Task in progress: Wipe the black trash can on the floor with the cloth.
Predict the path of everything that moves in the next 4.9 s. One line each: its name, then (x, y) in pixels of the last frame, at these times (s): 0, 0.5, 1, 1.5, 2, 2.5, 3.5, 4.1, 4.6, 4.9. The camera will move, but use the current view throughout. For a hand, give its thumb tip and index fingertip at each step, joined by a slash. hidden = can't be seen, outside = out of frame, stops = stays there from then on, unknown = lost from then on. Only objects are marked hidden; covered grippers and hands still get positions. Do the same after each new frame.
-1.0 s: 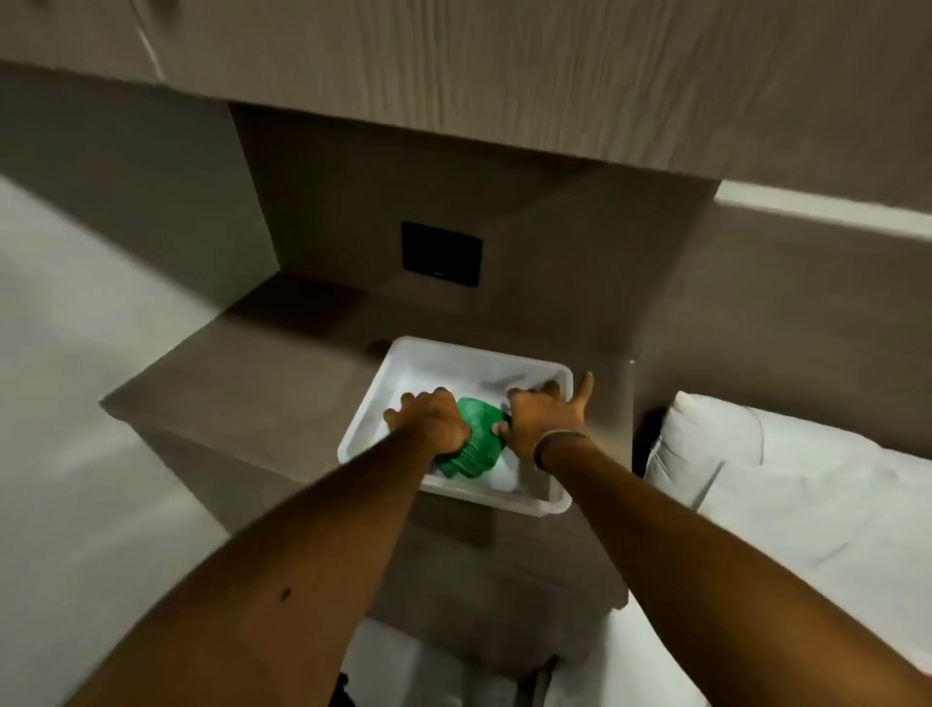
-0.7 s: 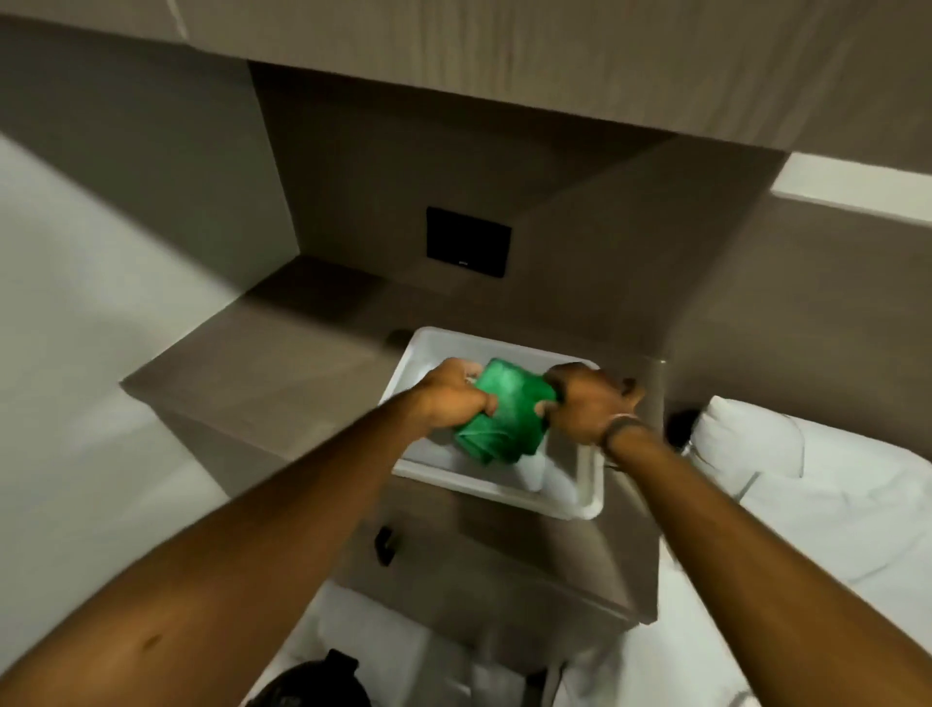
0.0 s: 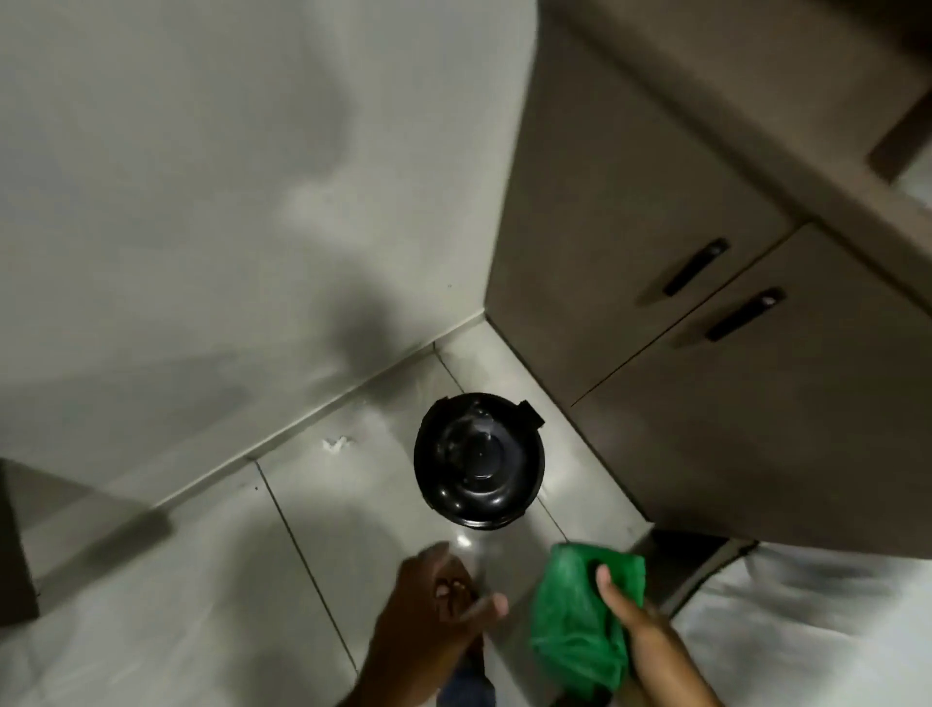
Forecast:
green cloth: (585, 615) (497, 432) (489, 437) (464, 490) (508, 449) (412, 441) (533, 433) (533, 430) (517, 419) (512, 412)
left hand: (524, 612)/(462, 538) (477, 523)/(412, 452) (473, 531)/(413, 451) (475, 526)/(415, 450) (479, 530)/(416, 452) (472, 474)/(421, 436) unknown
right hand: (584, 576)/(569, 574) (484, 442)/(503, 413) (486, 447)/(491, 415) (464, 517)/(457, 474) (510, 463)/(510, 437) (416, 451)/(418, 437) (529, 443)/(534, 436) (529, 435)/(538, 433) (502, 413)/(512, 398) (489, 412)/(498, 398)

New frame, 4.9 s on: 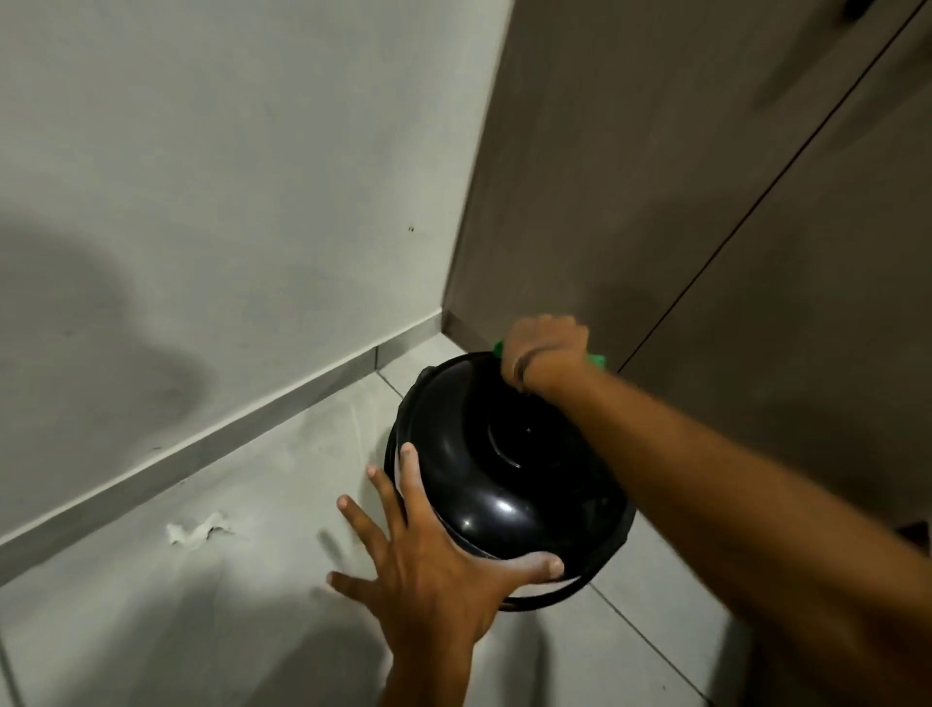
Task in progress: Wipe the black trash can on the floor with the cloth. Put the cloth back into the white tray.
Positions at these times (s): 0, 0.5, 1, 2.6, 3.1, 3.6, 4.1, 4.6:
green cloth: (561, 359) (600, 417) (470, 377) (519, 631) (597, 433) (559, 511) outside hidden
black trash can: (507, 475) (512, 471) (493, 487) (499, 481) (487, 460) (504, 471) (570, 257) hidden
left hand: (572, 560)/(392, 441) (582, 557)/(399, 443) (463, 598)/(409, 379) (465, 599)/(417, 395) (455, 565)/(398, 375) (472, 600)/(407, 403) (632, 296)/(550, 279) unknown
right hand: (521, 361)/(527, 346) (603, 446)/(593, 395) (493, 391)/(452, 353) (529, 647)/(514, 598) (606, 441)/(606, 431) (569, 578)/(528, 485) (491, 264)/(471, 278) unknown

